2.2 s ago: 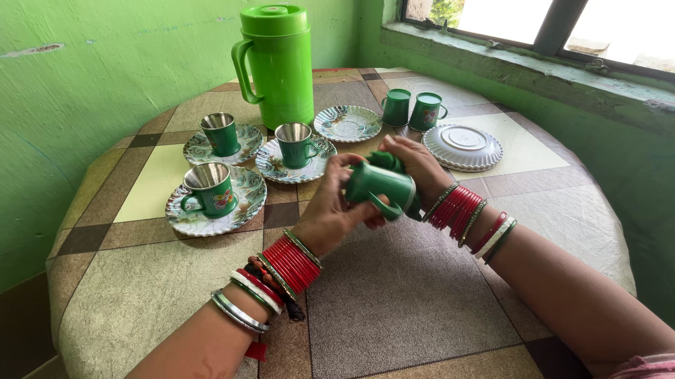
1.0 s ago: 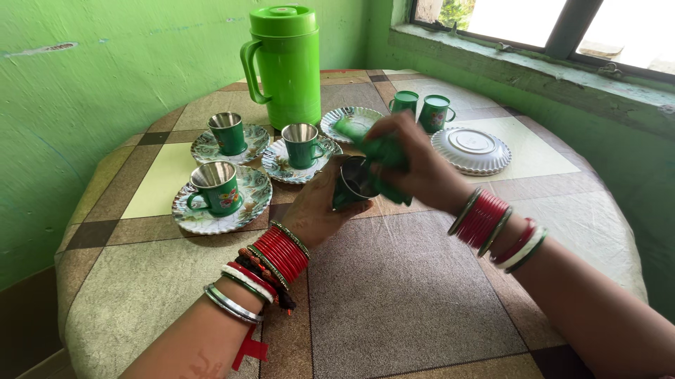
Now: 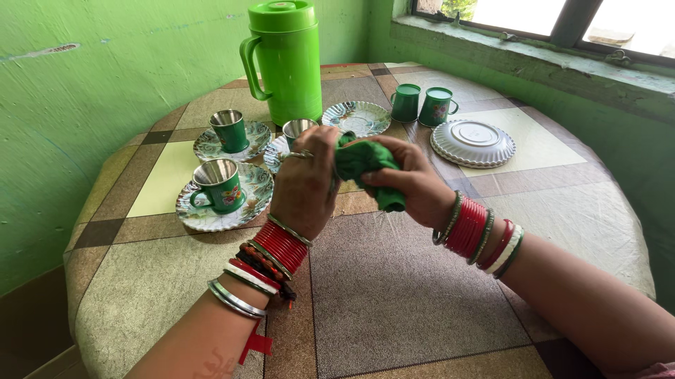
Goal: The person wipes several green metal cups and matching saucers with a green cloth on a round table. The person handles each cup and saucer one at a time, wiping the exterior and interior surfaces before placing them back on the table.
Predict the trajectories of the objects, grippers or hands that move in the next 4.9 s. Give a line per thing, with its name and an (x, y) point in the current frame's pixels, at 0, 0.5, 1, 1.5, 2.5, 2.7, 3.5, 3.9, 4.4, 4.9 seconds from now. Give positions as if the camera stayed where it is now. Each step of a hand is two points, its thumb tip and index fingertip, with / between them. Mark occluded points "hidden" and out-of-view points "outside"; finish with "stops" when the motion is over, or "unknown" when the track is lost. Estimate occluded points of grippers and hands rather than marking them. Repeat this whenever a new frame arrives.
green metal cup: (339, 160) (350, 183) (376, 174) (358, 180) (354, 168) (360, 156) (349, 102) (351, 107) (357, 109) (357, 109)
green cloth: (369, 166) (362, 157) (401, 190) (418, 184) (398, 188) (401, 169) (375, 103) (377, 107) (427, 92) (503, 159)
left hand: (341, 167)/(334, 128) (336, 152)/(349, 168) (347, 161)/(358, 171) (356, 169)/(337, 152) (337, 158)/(345, 166) (337, 160)/(342, 161) (351, 179)/(350, 175) (353, 181)/(351, 177) (356, 181)/(352, 177) (363, 187)/(358, 183)
right hand: (366, 179)/(353, 149) (351, 166)/(357, 143) (386, 168)/(368, 156) (391, 187)/(369, 148) (374, 190)/(364, 168) (380, 167)/(378, 153) (362, 107)/(361, 95) (365, 112)/(364, 98) (414, 91)/(410, 76) (467, 144)/(502, 135)

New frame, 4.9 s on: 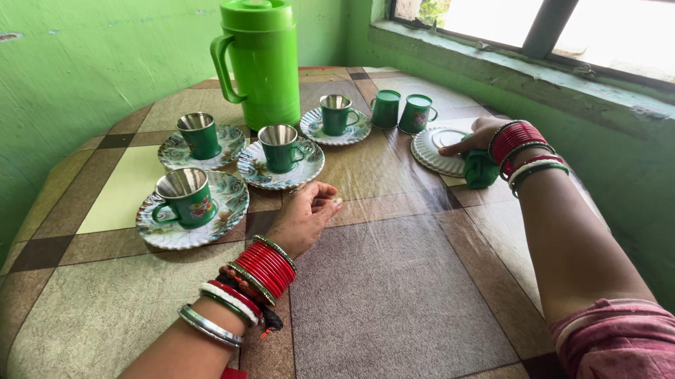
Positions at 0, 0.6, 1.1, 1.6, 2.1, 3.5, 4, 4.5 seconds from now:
green cloth: (479, 167) (484, 149) (405, 213) (425, 161) (349, 243) (406, 242) (368, 202) (420, 193)
floral scalloped saucer: (448, 148) (441, 140) (354, 204) (357, 230) (356, 234) (359, 237) (363, 236) (367, 240)
left hand: (341, 201)/(336, 196) (329, 187)/(331, 194) (325, 192)/(316, 189) (318, 208)/(319, 189) (315, 209)/(323, 191) (310, 208)/(318, 195) (310, 208)/(318, 190) (372, 235)/(344, 205)
right hand: (444, 152)/(477, 143) (457, 125)/(465, 117) (376, 220)/(391, 202) (398, 149)/(416, 136) (359, 255)/(326, 248) (399, 258)/(374, 250) (370, 220)/(354, 209) (411, 184)/(391, 164)

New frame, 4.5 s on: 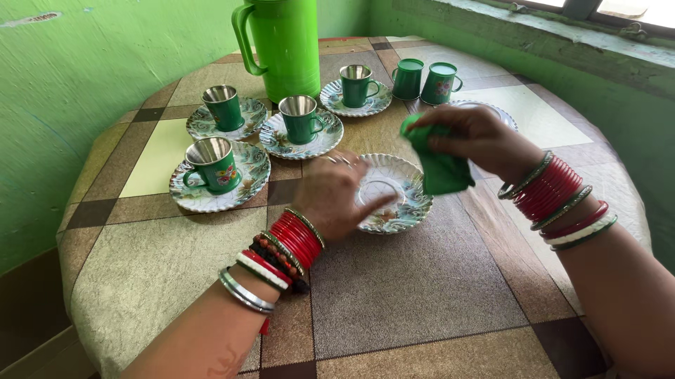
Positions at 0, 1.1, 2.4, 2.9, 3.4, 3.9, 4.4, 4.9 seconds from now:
green cloth: (440, 158) (398, 118) (354, 140) (429, 134) (460, 139) (362, 195) (408, 177) (465, 185)
floral scalloped saucer: (384, 194) (389, 167) (366, 139) (391, 157) (386, 156) (376, 195) (370, 182) (356, 166)
left hand: (390, 198)/(363, 172) (359, 143)/(391, 140) (307, 137)/(360, 133) (337, 139)/(369, 136) (317, 137)/(354, 156) (331, 152)/(340, 157) (325, 148)/(335, 142) (304, 147)/(311, 144)
right hand: (430, 148)/(411, 129) (402, 123)/(390, 91) (348, 195)/(343, 138) (433, 110)/(416, 106) (474, 106)/(447, 98) (369, 209)/(350, 189) (399, 179)/(394, 166) (425, 164)/(431, 170)

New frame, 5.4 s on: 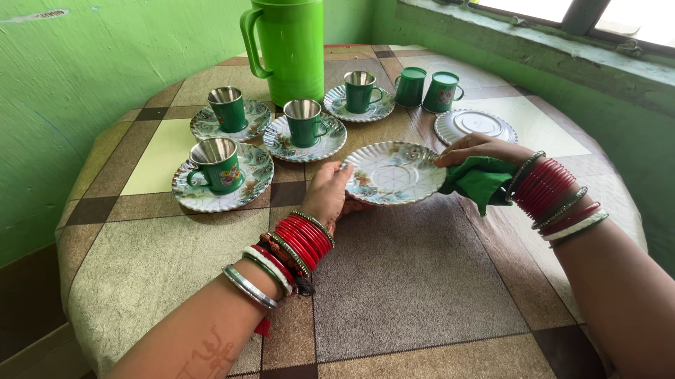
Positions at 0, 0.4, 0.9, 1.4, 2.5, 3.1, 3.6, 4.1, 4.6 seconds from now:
green cloth: (478, 181) (461, 178) (456, 189) (471, 186) (451, 117) (456, 111) (383, 197) (373, 195) (431, 186)
floral scalloped saucer: (392, 174) (400, 153) (391, 150) (387, 142) stops
green metal cup: (441, 92) (441, 92) (441, 92) (441, 92) (437, 92) (429, 76) (337, 137) (355, 162) (399, 192)
left hand: (348, 163)/(354, 165) (368, 178)/(366, 168) (372, 180)/(367, 167) (377, 180)/(372, 169) (394, 191)/(392, 189) (395, 183)/(379, 161) (337, 127)/(347, 129) (347, 138)/(355, 157) (409, 190)/(391, 169)
right hand: (451, 171)/(442, 163) (440, 156)/(446, 163) (429, 160)/(444, 168) (444, 157)/(456, 160) (437, 97)/(445, 68) (437, 76)/(445, 58) (352, 150)/(358, 112) (367, 153)/(377, 141) (411, 140)/(395, 141)

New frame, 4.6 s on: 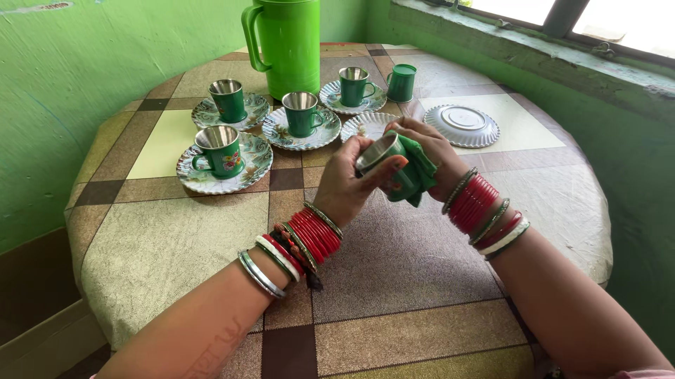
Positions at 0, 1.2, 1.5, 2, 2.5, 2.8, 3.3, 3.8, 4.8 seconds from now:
green cloth: (419, 168) (373, 156) (375, 160) (377, 169) (384, 155) (405, 121) (388, 131) (359, 149) (369, 154)
green metal cup: (388, 166) (352, 150) (356, 150) (356, 157) (357, 152) (342, 148) (369, 156) (352, 160) (357, 166)
left hand: (397, 167)/(382, 152) (362, 169)/(360, 119) (363, 158)/(373, 125) (370, 176)/(366, 127) (373, 174)/(373, 124) (358, 133)/(336, 133) (355, 131)/(358, 144) (348, 134)/(357, 132) (381, 183)/(355, 128)
right hand: (400, 126)/(386, 127) (367, 174)/(351, 152) (368, 179)/(358, 150) (376, 177)/(356, 161) (385, 161)/(376, 144) (400, 134)/(404, 94) (385, 127)/(380, 122) (355, 173)/(362, 107) (378, 170)/(356, 142)

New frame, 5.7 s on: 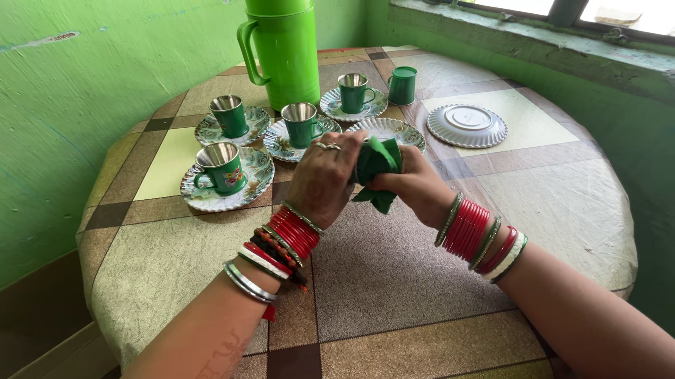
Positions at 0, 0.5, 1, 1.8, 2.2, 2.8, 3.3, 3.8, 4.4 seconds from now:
green cloth: (379, 168) (368, 182) (388, 140) (407, 148) (399, 162) (368, 165) (374, 176) (369, 178) (439, 147)
green metal cup: (355, 166) (357, 167) (343, 143) (380, 156) (374, 136) (332, 136) (334, 134) (331, 133) (352, 142)
left hand: (359, 167)/(363, 128) (354, 170)/(363, 132) (358, 168)/(349, 118) (356, 139)/(362, 151) (373, 142)/(359, 142) (303, 132)/(324, 138) (306, 132)/(321, 138) (305, 128)/(319, 135) (352, 142)/(334, 130)
right hand: (371, 182)/(366, 169) (363, 179)/(358, 168) (382, 150)/(378, 130) (396, 133)/(382, 135) (408, 135)/(393, 141) (370, 165)/(369, 136) (364, 166)/(365, 159) (366, 175)/(367, 160) (421, 115)/(423, 129)

